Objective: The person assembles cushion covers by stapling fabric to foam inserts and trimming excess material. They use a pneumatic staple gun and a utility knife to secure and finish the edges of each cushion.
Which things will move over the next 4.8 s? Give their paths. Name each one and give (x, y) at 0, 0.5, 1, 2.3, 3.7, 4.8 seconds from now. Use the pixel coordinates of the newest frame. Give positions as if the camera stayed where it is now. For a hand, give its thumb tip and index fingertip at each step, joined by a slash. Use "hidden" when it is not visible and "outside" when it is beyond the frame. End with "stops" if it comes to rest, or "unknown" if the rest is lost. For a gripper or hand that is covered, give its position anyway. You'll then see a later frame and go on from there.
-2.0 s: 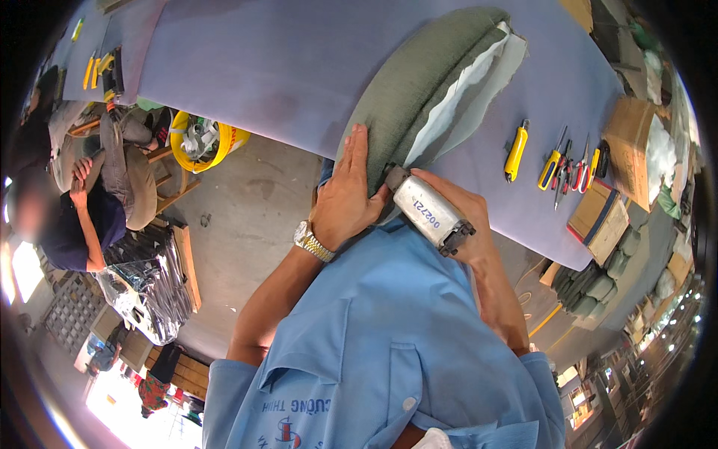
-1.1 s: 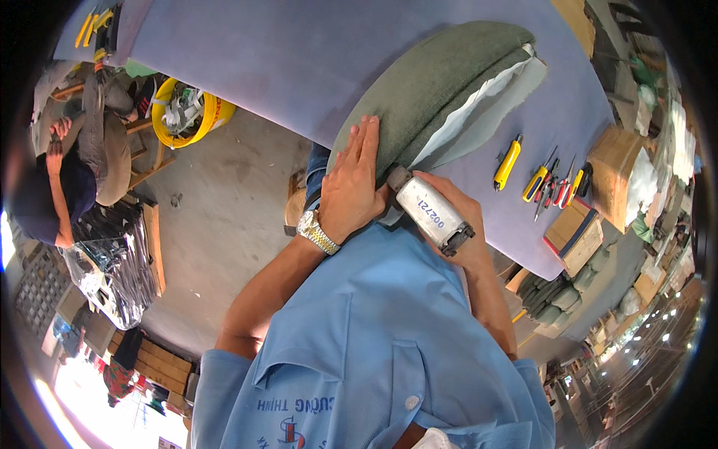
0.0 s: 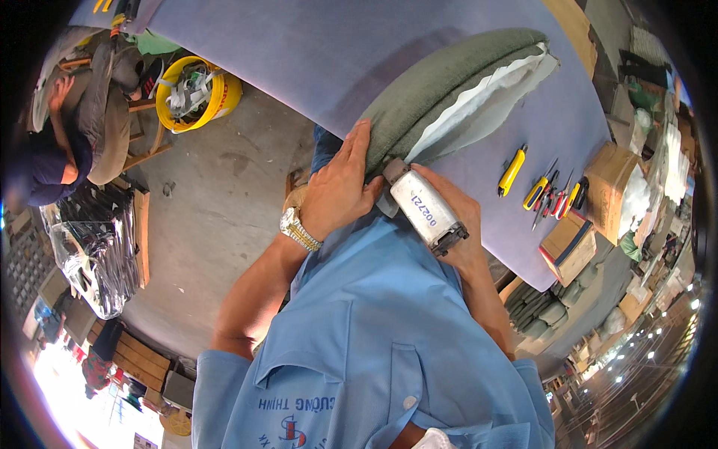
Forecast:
green fabric-covered cushion: (449, 99) (449, 104) (448, 105) (448, 103) (454, 95) outside
silver pneumatic staple gun: (425, 207) (432, 212) (428, 214) (409, 213) (495, 135) (478, 136)
left hand: (372, 181)/(361, 117) (383, 188)/(374, 126) (378, 191)/(369, 128) (365, 196)/(362, 142) (368, 177)/(365, 134) outside
right hand: (409, 218)/(416, 166) (415, 221)/(422, 172) (412, 225)/(415, 174) (396, 230)/(401, 171) (485, 139)/(506, 127) (484, 25)/outside

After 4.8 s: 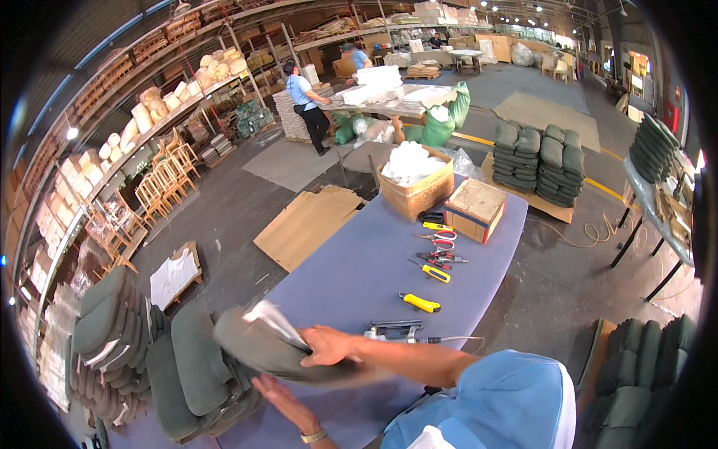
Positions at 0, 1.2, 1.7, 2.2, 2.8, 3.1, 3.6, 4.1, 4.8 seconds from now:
green fabric-covered cushion: (286, 348) (362, 363) (320, 368) (316, 366) (332, 375) (329, 381) (332, 376) stops
yellow utility knife: (421, 302) (421, 302) (421, 302) (421, 302) (421, 302) (418, 300) (393, 296) (311, 293) (289, 335)
left hand: (263, 393)/(256, 380) (341, 406)/(332, 400) (329, 390)/(342, 381) (322, 388)/(334, 373) (353, 401)/(345, 397) (316, 404)/(318, 402) (283, 360)/(276, 367) (287, 357)/(285, 364) (282, 356)/(287, 359)
right hand: (308, 366)/(289, 338) (380, 383)/(384, 384) (328, 399)/(338, 372) (330, 393)/(318, 365) (366, 388)/(351, 379) (420, 308)/(421, 296) (395, 284)/(389, 279) (314, 284)/(301, 289) (286, 344)/(278, 338)

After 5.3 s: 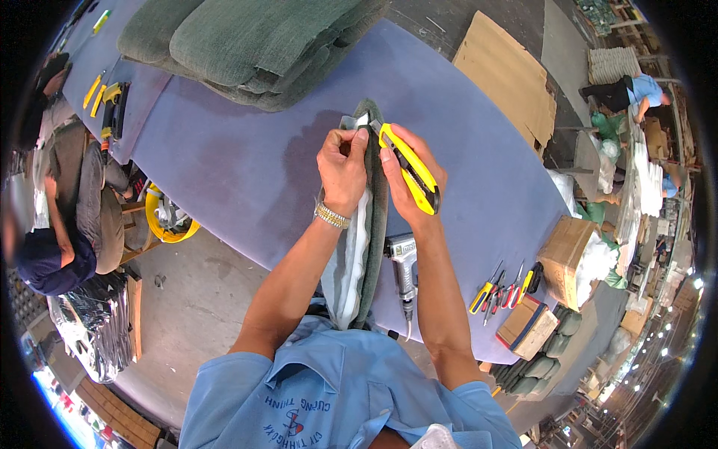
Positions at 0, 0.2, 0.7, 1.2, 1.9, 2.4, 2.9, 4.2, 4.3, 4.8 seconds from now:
green fabric-covered cushion: (360, 227) (361, 228) (359, 227) (360, 227) (353, 232) (353, 247) (338, 210) (380, 214) (378, 210) (367, 205)
yellow utility knife: (408, 168) (405, 167) (397, 174) (399, 188) (398, 271) (386, 334) (391, 332) (424, 316) (421, 318) (409, 340)
strip of excess green fabric: hidden hidden hidden hidden (356, 156) (364, 172) hidden (419, 255) (418, 254) (410, 255)
left hand: (363, 132)/(359, 139) (362, 131)/(360, 139) (362, 131)/(360, 138) (360, 129)/(358, 138) (368, 122)/(357, 129) (375, 107)/(363, 108) (376, 273)/(350, 254) (423, 253)/(404, 251) (423, 251)/(401, 247) (413, 260)/(400, 255)
right hand: (384, 151)/(396, 128) (381, 150)/(393, 127) (379, 156)/(386, 135) (379, 173)/(388, 149) (375, 250)/(388, 228) (368, 316)/(379, 298) (377, 312)/(384, 293) (412, 299)/(421, 282) (409, 303)/(418, 285) (396, 324)/(405, 308)

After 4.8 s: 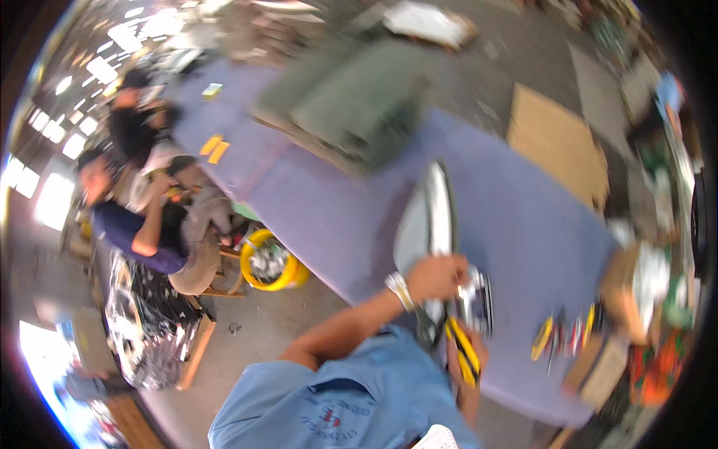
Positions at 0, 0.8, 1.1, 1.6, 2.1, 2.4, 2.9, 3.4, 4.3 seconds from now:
green fabric-covered cushion: (429, 236) (421, 249) (424, 249) (427, 252) (427, 252) (426, 251) (426, 252) (424, 251) (420, 248)
yellow utility knife: (462, 350) (462, 331) (459, 335) (457, 355) (456, 368) (460, 357) (454, 357) (448, 369) (543, 317)
strip of excess green fabric: (463, 274) (450, 271) (453, 271) (458, 273) (459, 271) (457, 270) (458, 267) (456, 265) (451, 266)
left hand: (467, 280)/(456, 278) (444, 256)/(439, 274) (451, 256)/(445, 274) (461, 254)/(454, 271) (460, 253)/(452, 269) (456, 249)/(446, 267) (455, 245)/(448, 268) (451, 245)/(444, 268) (446, 247)/(438, 269)
right hand: (452, 339)/(461, 325) (449, 317)/(462, 299) (447, 322)/(460, 304) (446, 341)/(461, 325) (442, 356)/(456, 339) (447, 343)/(461, 326) (442, 343)/(458, 326) (434, 358)/(450, 340) (513, 328)/(524, 324)

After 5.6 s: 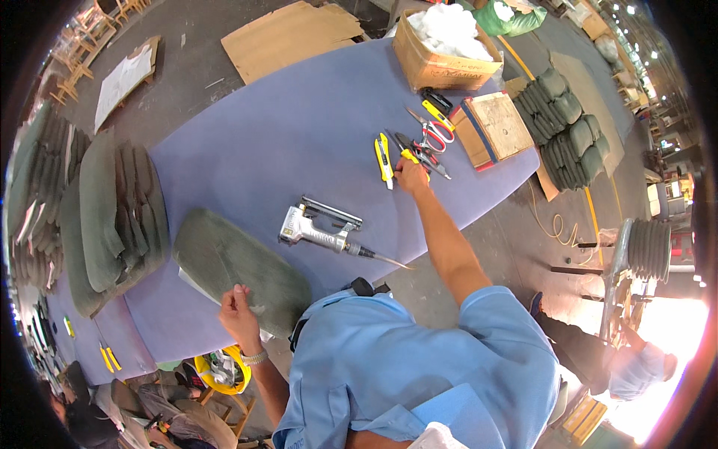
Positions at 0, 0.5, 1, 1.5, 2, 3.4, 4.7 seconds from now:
strip of excess green fabric: (240, 290) (289, 259) (268, 282) (220, 373) hidden hidden hidden
left hand: (236, 286)/(242, 292) (277, 257)/(288, 251) (258, 275)/(265, 273) (212, 377)/(213, 370) (232, 374)/(238, 374) (235, 294)/(242, 297) (248, 281)/(242, 266)
right hand: (395, 172)/(397, 168) (302, 263)/(304, 254) (263, 309)/(260, 296) (246, 347)/(239, 340) (264, 338)/(258, 326) (287, 256)/(289, 241) (243, 268)/(237, 232)

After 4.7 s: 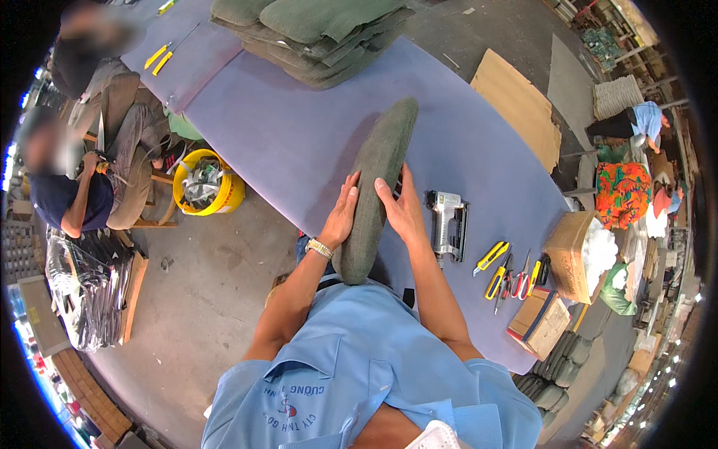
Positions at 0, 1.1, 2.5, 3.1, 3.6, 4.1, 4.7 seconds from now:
green fabric-covered cushion: (376, 189) (348, 212) (332, 231) (454, 187) (428, 194) (432, 234) (381, 218)
left hand: (353, 188)/(355, 173) (307, 235)/(303, 199) (248, 203)/(245, 201) (441, 209)/(446, 144) (380, 201)/(362, 163) (356, 207)/(352, 177) (312, 132)/(317, 121)
right hand: (375, 181)/(397, 160) (412, 208)/(404, 199) (435, 217)/(421, 210) (526, 224)/(523, 194) (473, 213)/(505, 166) (474, 282)/(510, 264) (428, 295)/(450, 291)

